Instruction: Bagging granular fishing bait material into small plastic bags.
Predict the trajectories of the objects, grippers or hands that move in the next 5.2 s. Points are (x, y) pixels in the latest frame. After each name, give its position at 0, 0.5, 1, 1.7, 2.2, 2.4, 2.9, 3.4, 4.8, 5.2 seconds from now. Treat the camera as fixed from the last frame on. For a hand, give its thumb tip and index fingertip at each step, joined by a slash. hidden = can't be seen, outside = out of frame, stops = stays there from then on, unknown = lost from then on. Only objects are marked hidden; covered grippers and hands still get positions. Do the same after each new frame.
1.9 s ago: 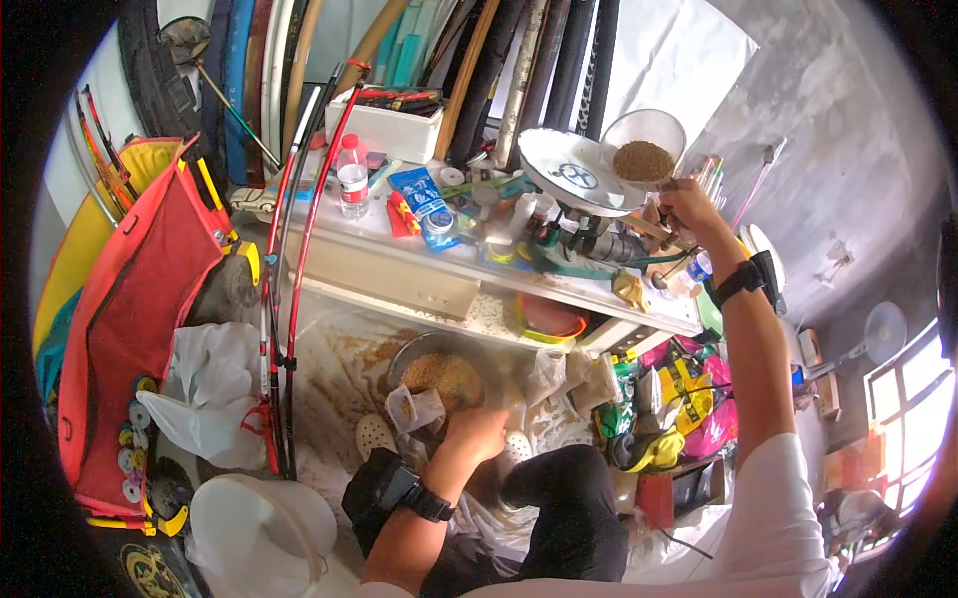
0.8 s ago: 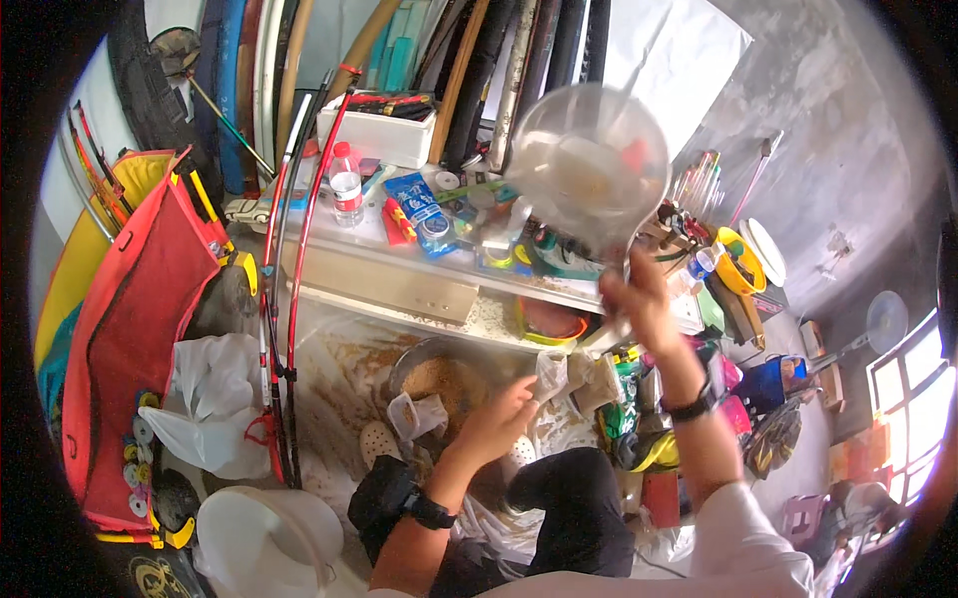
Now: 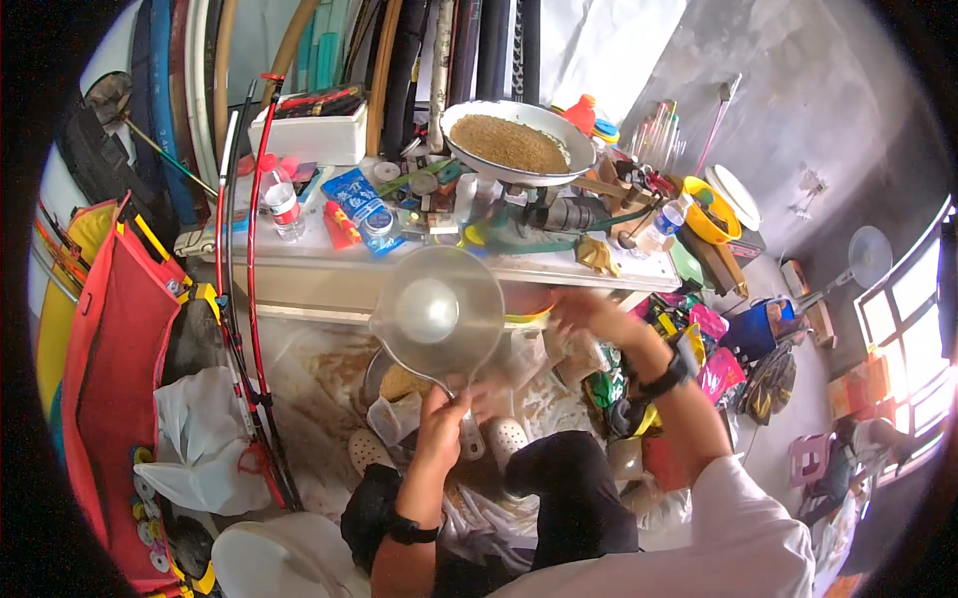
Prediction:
translucent plastic scoop with handle: (439, 318) (418, 331) (431, 331) (451, 329) (455, 315) (460, 314) (456, 312) (450, 315) (444, 317) (442, 317)
left hand: (464, 393)/(465, 377) (453, 396)/(453, 388) (463, 395)/(465, 387) (476, 398)/(476, 390) (482, 404)/(478, 387) (488, 402)/(486, 385) (489, 400)/(484, 383) stops
right hand: (563, 324)/(550, 301) (625, 210)/(631, 192) (590, 205)/(601, 189) (481, 355)/(482, 332) (493, 345)/(493, 317) (496, 346)/(500, 316) (493, 343)/(499, 313) (489, 345)/(496, 314) (483, 344)/(489, 317) (481, 345)/(487, 318)

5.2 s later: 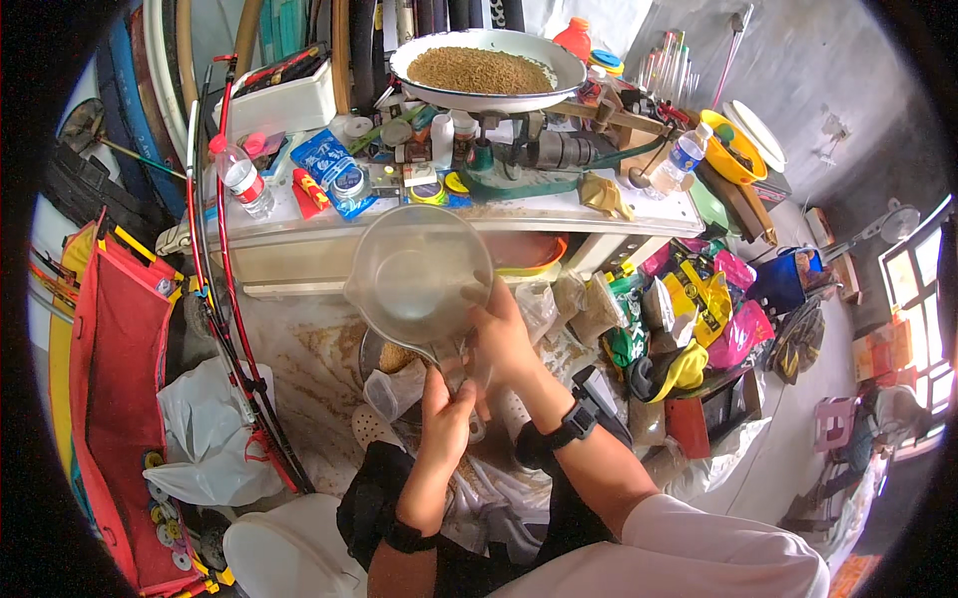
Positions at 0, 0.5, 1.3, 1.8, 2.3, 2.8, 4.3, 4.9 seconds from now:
translucent plastic scoop with handle: (421, 280) (420, 279) (424, 287) (437, 292) (431, 290) (433, 287) (423, 353) (448, 368)
white enamel weighing dish: (488, 70) (488, 70) (488, 70) (488, 70) (488, 70) (493, 71) (467, 238) (472, 242)
left hand: (474, 380)/(467, 361) (473, 380)/(466, 361) (466, 379)/(462, 361) (472, 382)/(472, 365) (468, 381)/(468, 364) (467, 382)/(466, 364) (449, 404)/(451, 396) (452, 423)/(455, 416)
right hand: (470, 308)/(478, 275) (469, 308)/(477, 275) (545, 243)/(571, 211) (593, 136)/(610, 107) (589, 113)/(582, 116) (552, 81)/(543, 101) (529, 311)/(514, 287) (529, 309)/(519, 280)

